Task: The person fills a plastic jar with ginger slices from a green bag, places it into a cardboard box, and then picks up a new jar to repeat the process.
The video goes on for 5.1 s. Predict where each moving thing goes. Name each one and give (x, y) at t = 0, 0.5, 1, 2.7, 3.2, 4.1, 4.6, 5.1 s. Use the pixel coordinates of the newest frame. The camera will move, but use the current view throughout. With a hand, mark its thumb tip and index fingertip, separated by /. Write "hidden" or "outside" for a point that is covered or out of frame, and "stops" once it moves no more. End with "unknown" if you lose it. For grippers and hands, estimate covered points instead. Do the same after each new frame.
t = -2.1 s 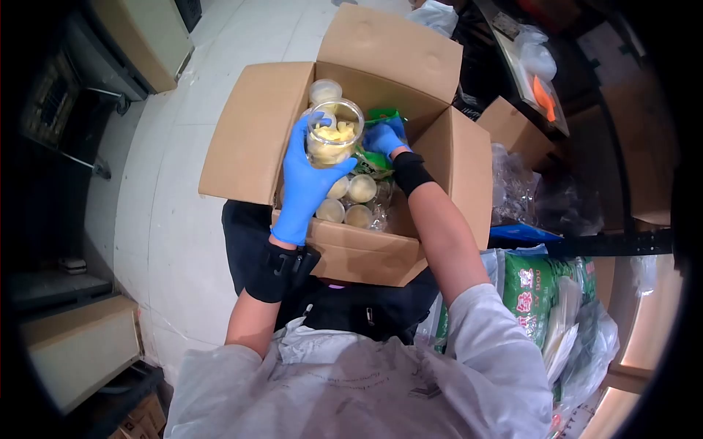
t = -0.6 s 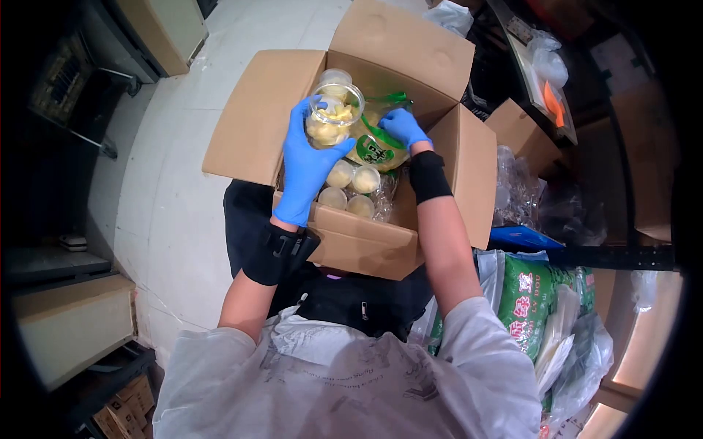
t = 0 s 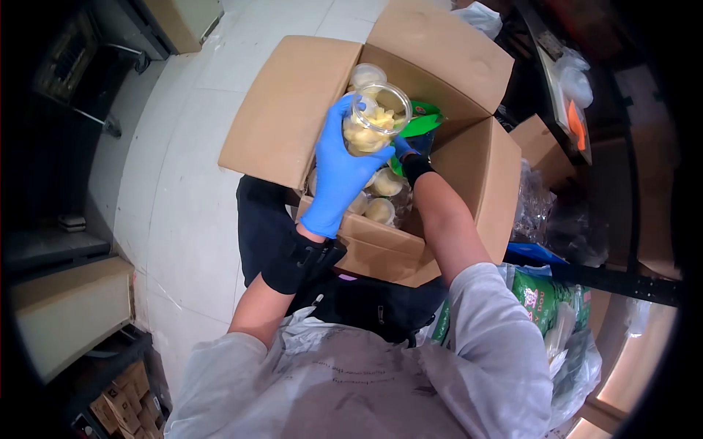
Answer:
green ginger bag: (413, 134) (415, 131) (428, 151) (416, 135) (413, 144) (413, 142) (414, 142) (442, 158)
knobbly ginger slice: hidden hidden (429, 107) (378, 110) (378, 110) (380, 107) (380, 109) hidden
right hand: (386, 141)/(389, 136) (387, 127)/(387, 123) (447, 107)/(442, 108) (417, 130)/(417, 122) (401, 132)/(393, 129) (398, 139)/(402, 129) (404, 140)/(407, 140) (431, 113)/(424, 113)

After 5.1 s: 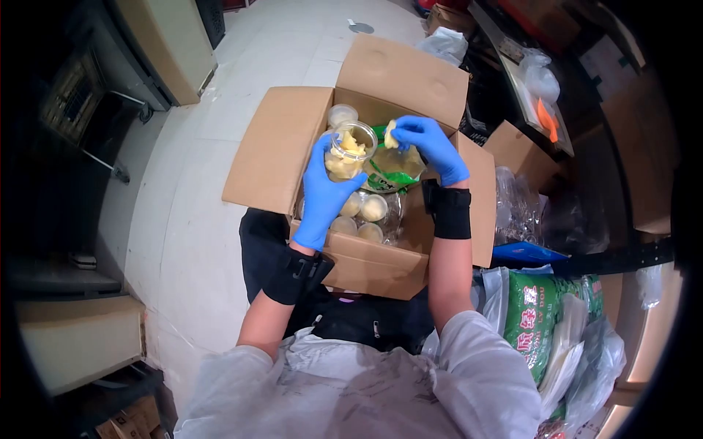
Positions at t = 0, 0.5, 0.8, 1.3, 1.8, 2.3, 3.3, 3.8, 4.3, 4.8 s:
green ginger bag: (394, 162) (394, 162) (400, 177) (393, 165) (396, 172) (395, 172) (394, 184) (394, 184) (391, 173) (402, 165)
pale ginger slice: (391, 134) (356, 146) (350, 144) (349, 143) (349, 144) (350, 144) hidden hidden hidden hidden
right hand: (392, 136)/(387, 137) (378, 129)/(370, 118) (405, 158)/(401, 164) (394, 178)/(385, 163) (379, 179)/(380, 174) (377, 173)/(382, 168) (391, 130)/(383, 117) (407, 127)/(400, 131) (391, 182)/(386, 173) (389, 167)/(391, 161)

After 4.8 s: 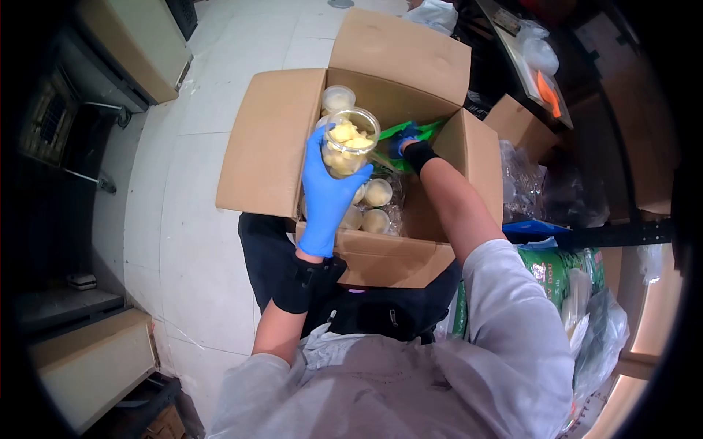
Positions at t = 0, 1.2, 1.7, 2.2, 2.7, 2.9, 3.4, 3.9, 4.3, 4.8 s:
clear plastic jar of ginger: (349, 142) (352, 143) (351, 144) (350, 142) (352, 142) (357, 145) (362, 145) (367, 152) (359, 144) (356, 144)
green ginger bag: (401, 144) (410, 154) (404, 151) (394, 149) (397, 151) (401, 159) (414, 174) (414, 174) (414, 174) (399, 159)
lobed ginger slice: hidden hidden hidden hidden hidden (392, 148) (402, 107) (368, 141) (357, 137) (355, 134)
left hand: (372, 165)/(333, 126) (373, 164)/(334, 126) (373, 164)/(336, 126) (375, 167)/(337, 126) (374, 167)/(341, 126) (377, 168)/(344, 126) (380, 170)/(349, 126) (383, 174)/(353, 127) (379, 169)/(349, 126) (376, 166)/(344, 125)
right hand: (386, 147)/(388, 140) (385, 159)/(388, 151) (386, 155)/(390, 149) (384, 164)/(386, 157) (390, 145)/(394, 140) (396, 146)/(398, 148) (402, 122)/(399, 114) (389, 138)/(377, 123) (410, 125)/(401, 117) (398, 164)/(390, 147)

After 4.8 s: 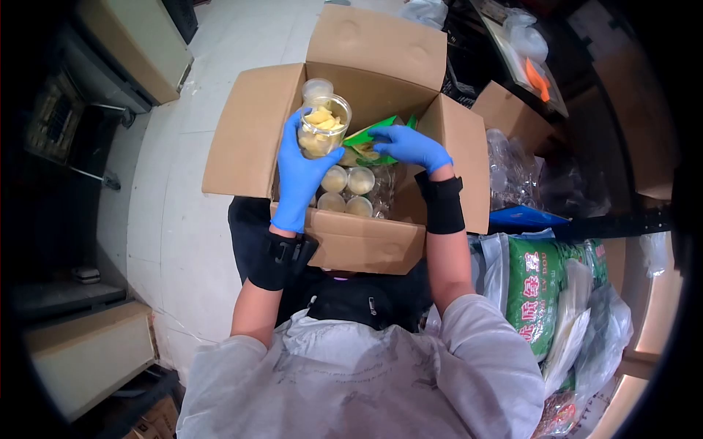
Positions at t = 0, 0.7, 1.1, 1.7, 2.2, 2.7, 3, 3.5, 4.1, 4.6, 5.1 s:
clear plastic jar of ginger: (323, 126) (320, 125) (315, 124) (313, 126) (308, 129) (308, 125) (309, 125) (333, 131) (310, 126) (299, 140) (292, 133)
green ginger bag: (373, 143) (373, 145) (366, 132) (387, 126) (380, 135) (376, 135) (366, 135) (367, 135) (365, 130) (375, 135) (378, 140)
narrow ginger slice: hidden hidden hidden hidden hidden hidden hidden (343, 109) (304, 118) hidden hidden
left hand: (343, 147)/(312, 110) (341, 146)/(307, 109) (338, 145)/(303, 109) (333, 145)/(299, 111) (333, 146)/(297, 115) (334, 145)/(299, 113) (334, 144)/(296, 110) (348, 152)/(320, 111) (336, 146)/(301, 109) (331, 151)/(287, 116) (325, 144)/(277, 114)
right hand: (374, 149)/(368, 133) (372, 112)/(371, 108) (381, 114)/(378, 109) (365, 140)/(366, 139) (374, 120)/(372, 113) (366, 119)/(367, 113) (366, 129)/(368, 125) (357, 115)/(357, 104) (384, 128)/(381, 128) (367, 119)/(360, 122) (366, 141)/(366, 135)

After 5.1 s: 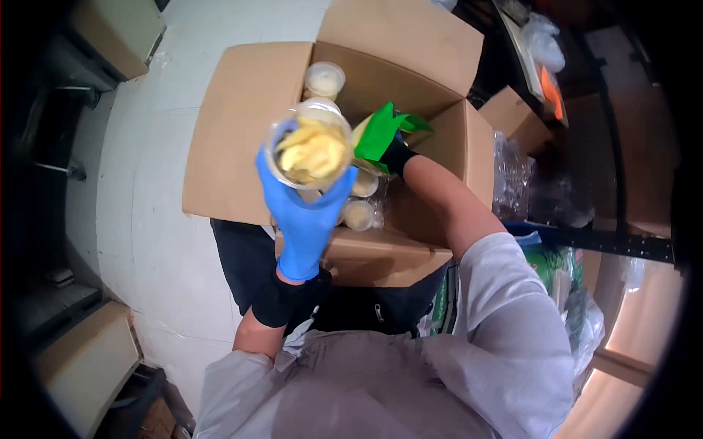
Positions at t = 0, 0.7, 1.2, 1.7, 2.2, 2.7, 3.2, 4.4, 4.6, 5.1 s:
clear plastic jar of ginger: (311, 153) (298, 143) (301, 141) (316, 139) (345, 141) (362, 152) (363, 152) (332, 147) stops
green ginger bag: (383, 136) (376, 141) (374, 145) (394, 160) (470, 227) (470, 227) (470, 227) (382, 118) (384, 116) (386, 130)
yellow ginger slice: hidden hidden hidden hidden (415, 112) (398, 124) (378, 150) (333, 146) stops
left hand: (356, 171)/(291, 123) (347, 162)/(284, 121) (347, 159)/(285, 120) (353, 160)/(296, 118) (368, 166)/(328, 117) (375, 175)/(345, 121) (378, 178)/(346, 121) (364, 166)/(310, 118) stops
right hand: (365, 133)/(366, 126) (359, 146)/(365, 138) (361, 147)/(367, 142) (382, 128)/(380, 124) (435, 109)/(418, 95) (421, 128)/(415, 107) (393, 142)/(386, 120) (354, 127)/(355, 118) (354, 130)/(356, 121) (356, 135)/(358, 129)

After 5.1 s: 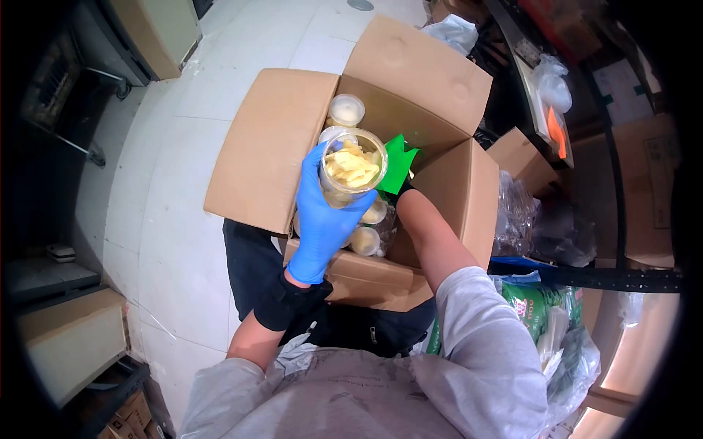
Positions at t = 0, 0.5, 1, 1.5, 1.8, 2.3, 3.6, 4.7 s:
clear plastic jar of ginger: (351, 168) (345, 163) (354, 163) (367, 170) (373, 176) (379, 181) (376, 181) (354, 167)
green ginger bag: (398, 164) (387, 160) (401, 176) (423, 218) (423, 218) (423, 218) (423, 218) (397, 171)
large flat ginger slice: hidden hidden (408, 169) (459, 152) (435, 161) (393, 183) (386, 188) (356, 159)
left hand: (375, 189)/(335, 141) (373, 187)/(334, 140) (376, 190)/(344, 142) (383, 199)/(358, 149) (385, 203)/(365, 150) (392, 207)/(369, 153) (393, 208)/(369, 152) (384, 195)/(347, 145)
right hand: (370, 166)/(372, 160) (377, 154)/(377, 151) (421, 163)/(422, 163) (480, 145)/(477, 145) (469, 148)/(463, 146) (416, 169)/(415, 165) (438, 199)/(389, 180) (426, 160)/(414, 156)

